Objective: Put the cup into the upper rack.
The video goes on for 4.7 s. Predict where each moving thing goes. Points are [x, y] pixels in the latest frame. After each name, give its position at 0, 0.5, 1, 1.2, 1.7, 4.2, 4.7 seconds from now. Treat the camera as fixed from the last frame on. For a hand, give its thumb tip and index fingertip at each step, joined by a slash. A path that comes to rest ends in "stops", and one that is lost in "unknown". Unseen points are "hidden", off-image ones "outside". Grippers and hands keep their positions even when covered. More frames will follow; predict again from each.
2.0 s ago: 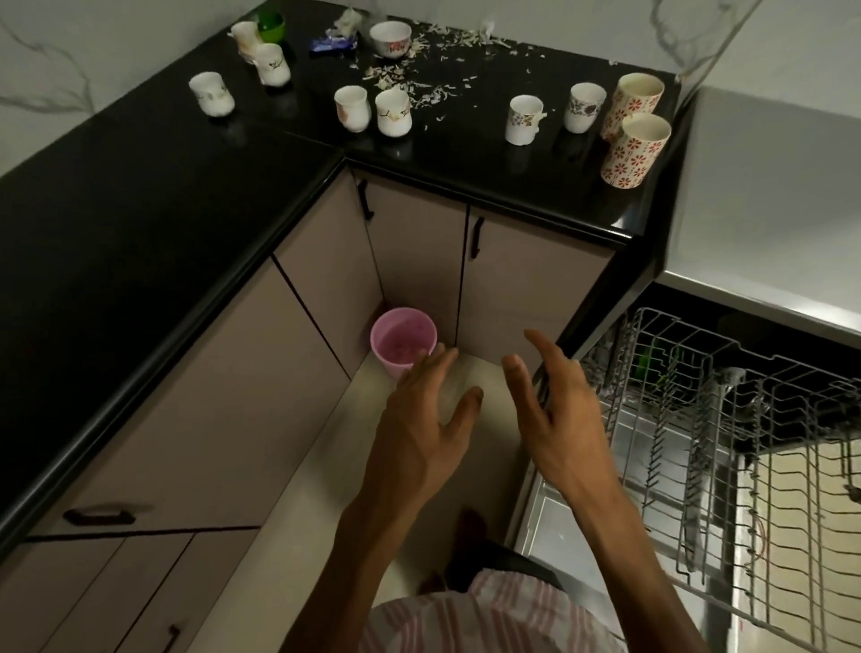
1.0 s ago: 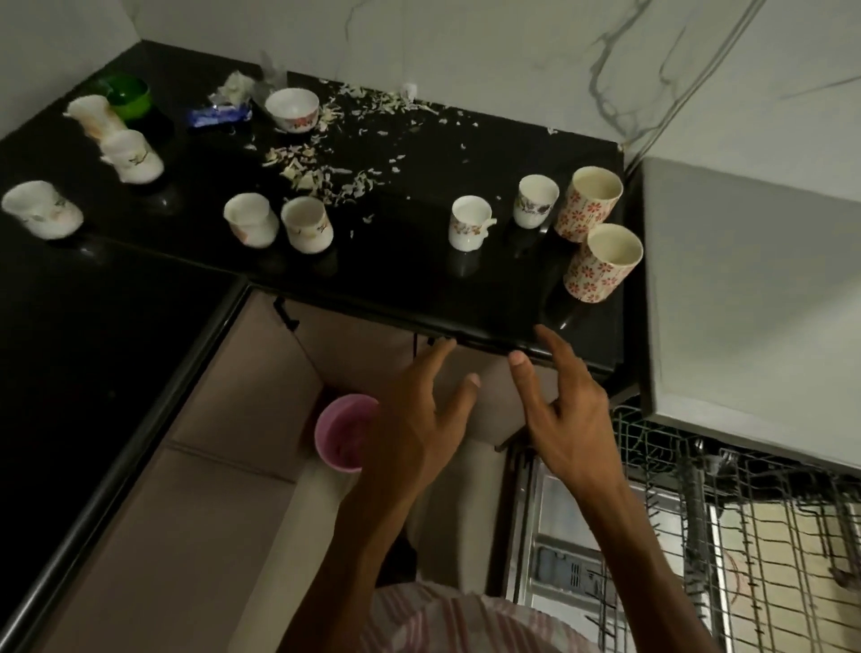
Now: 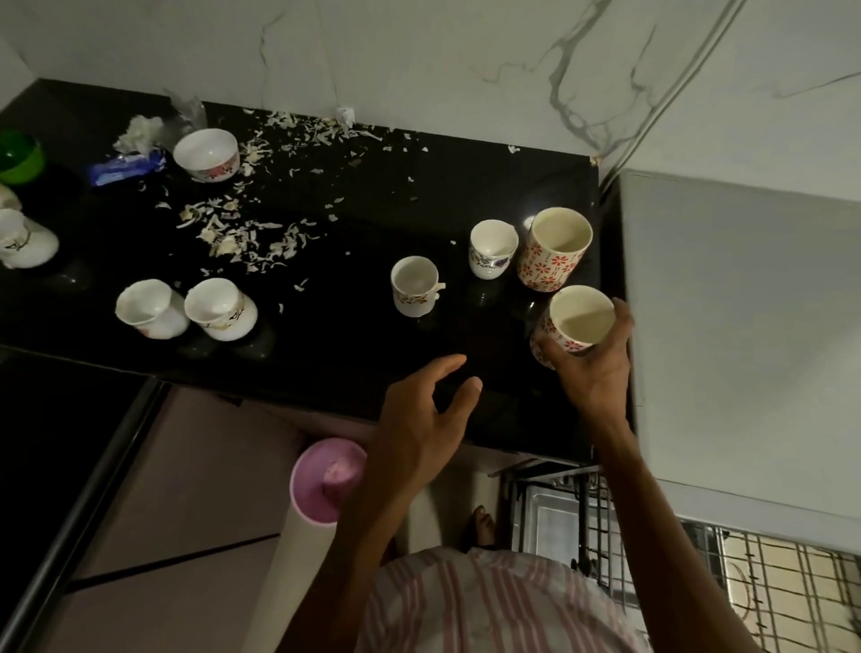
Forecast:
tall red-flowered mug: [574, 324] [574, 325] [542, 376] [526, 405] [591, 501] hidden hidden
left hand: [479, 378]/[465, 350] [524, 373]/[510, 342] [541, 416]/[529, 338] [528, 425]/[521, 385] [602, 533]/[596, 527] unknown
right hand: [541, 335]/[608, 297] [546, 331]/[605, 299] [547, 352]/[570, 354] [543, 391]/[560, 385] [549, 536]/[636, 495] unknown

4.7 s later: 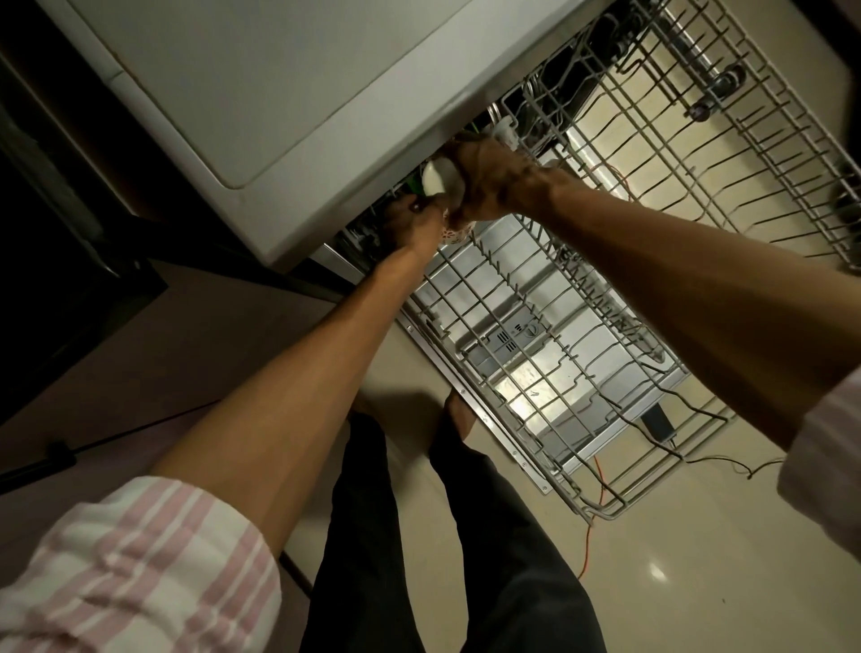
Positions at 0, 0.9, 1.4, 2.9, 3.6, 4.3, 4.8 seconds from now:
tall red-flowered mug: outside outside outside outside outside [219, 464] [581, 433]

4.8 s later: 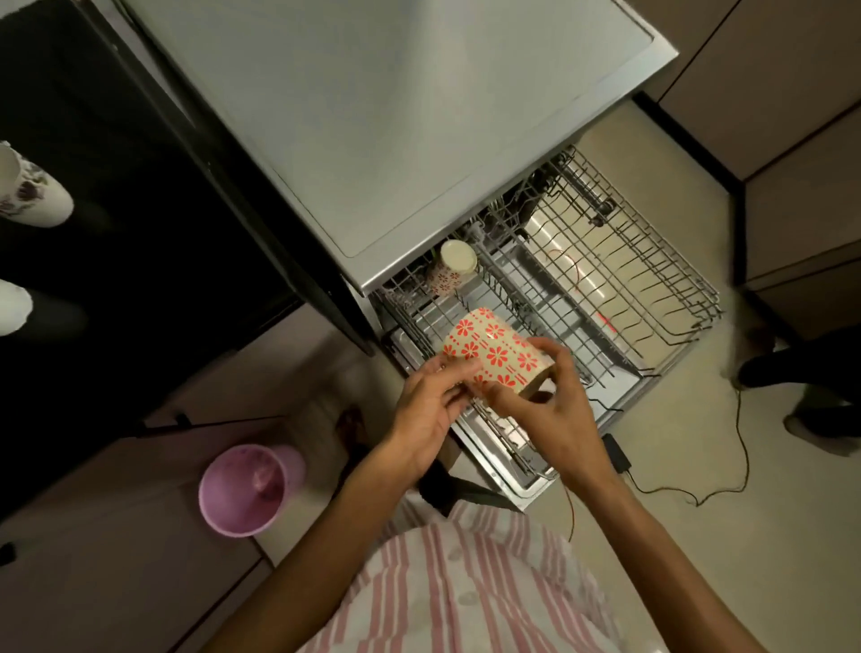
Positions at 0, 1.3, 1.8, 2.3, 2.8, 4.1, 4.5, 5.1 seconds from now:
tall red-flowered mug: [496, 354] [476, 296] [470, 295] [472, 293] [478, 299] stops
small white teacup with orange and blue flowers: [12, 307] [12, 307] [12, 307] [12, 307] [12, 307] [12, 307] [12, 307] [21, 275]
left hand: [480, 370]/[476, 358] [479, 305]/[471, 299] [474, 304]/[464, 298] [479, 298]/[469, 296] [480, 301]/[464, 276] [71, 310]/[40, 285] outside outside
right hand: [487, 389]/[523, 344] [474, 302]/[482, 268] [470, 307]/[474, 271] [467, 310]/[486, 274] [482, 312]/[502, 284] [88, 292]/[112, 225] outside outside/[8, 275]

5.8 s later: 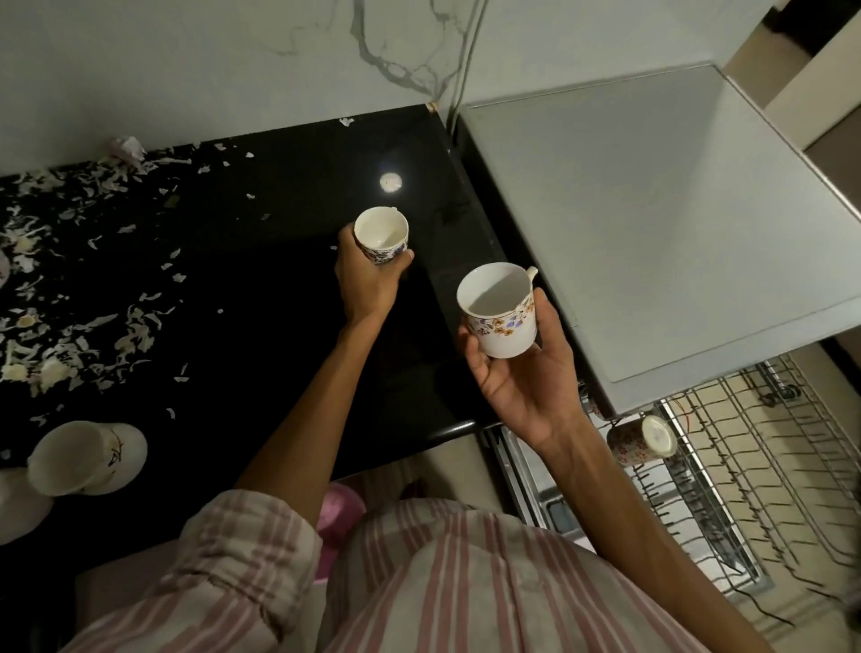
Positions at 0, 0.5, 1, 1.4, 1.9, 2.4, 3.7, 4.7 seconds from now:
small white teacup with orange and blue flowers: [499, 310] [614, 372] [786, 486] [853, 536] [725, 515] [668, 483] [654, 487] [654, 487]
small white teacup with dark floral band: [382, 234] [495, 338] [631, 425] [689, 497] [679, 514] [658, 515] [694, 548] [678, 523]
left hand: [414, 253]/[366, 228] [520, 341]/[500, 322] [658, 431]/[606, 395] [702, 489]/[673, 484] [683, 495]/[661, 500] [660, 490]/[646, 503] [696, 530]/[688, 552] [683, 535]/[680, 532]
right hand: [530, 293]/[478, 292] [649, 358]/[597, 342] [819, 483]/[783, 453] [855, 560]/[860, 520] [716, 515]/[735, 506] [657, 476]/[683, 472] [671, 544]/[708, 533] [668, 527]/[684, 518]

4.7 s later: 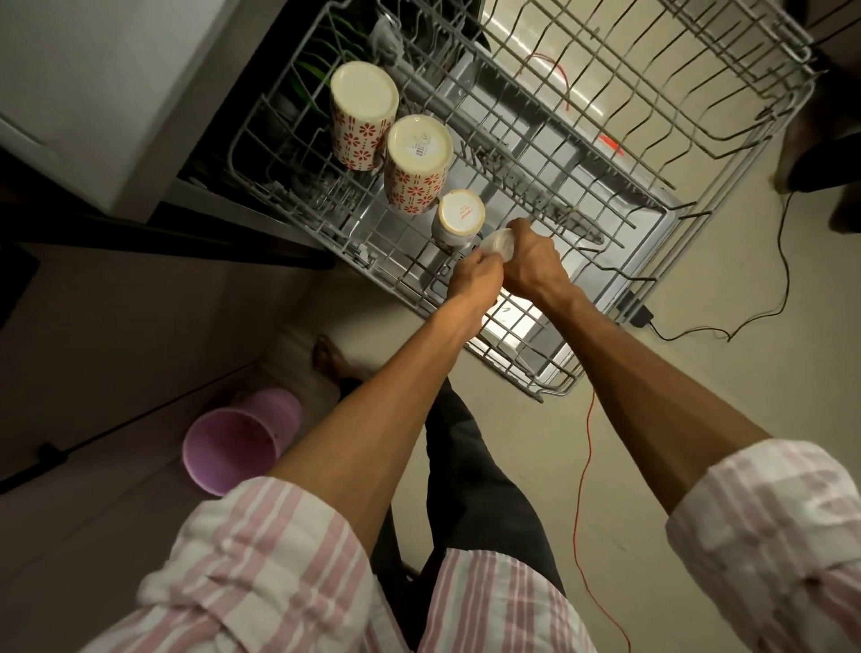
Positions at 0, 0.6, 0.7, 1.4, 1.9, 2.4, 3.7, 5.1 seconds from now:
white cup with dark branch pattern: outside outside outside outside outside outside outside [263, 319]
left hand: [496, 262]/[502, 256] [486, 227]/[453, 175] [471, 228]/[432, 164] outside outside outside outside outside/[7, 372]
right hand: [486, 259]/[509, 231] [531, 245]/[565, 198] [548, 233]/[574, 185] outside/[35, 150] unknown

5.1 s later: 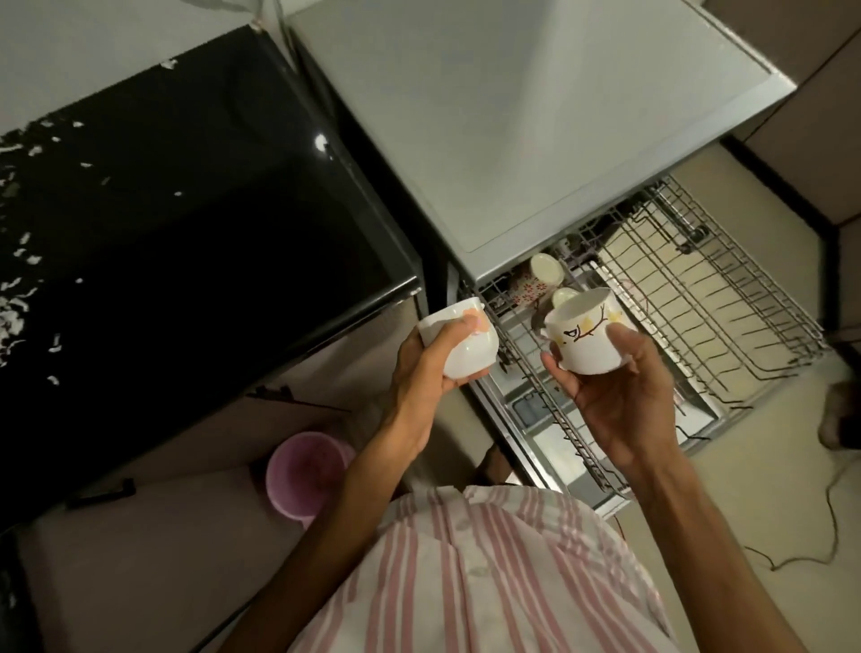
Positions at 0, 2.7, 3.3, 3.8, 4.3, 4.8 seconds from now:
white cup with dark branch pattern: [588, 331] [569, 275] stops
white cup with orange patch: [460, 338] [582, 320] [615, 320] [604, 300] [592, 304] [603, 298]
left hand: [475, 329]/[464, 321] [577, 312]/[587, 315] [600, 302]/[619, 321] [592, 326]/[596, 328] [585, 326]/[589, 326] [596, 322]/[586, 310]
right hand: [607, 330]/[577, 308] [570, 281]/[578, 255] [600, 344]/[606, 301] [597, 317]/[605, 278] [582, 324]/[588, 288] [608, 328]/[629, 301]

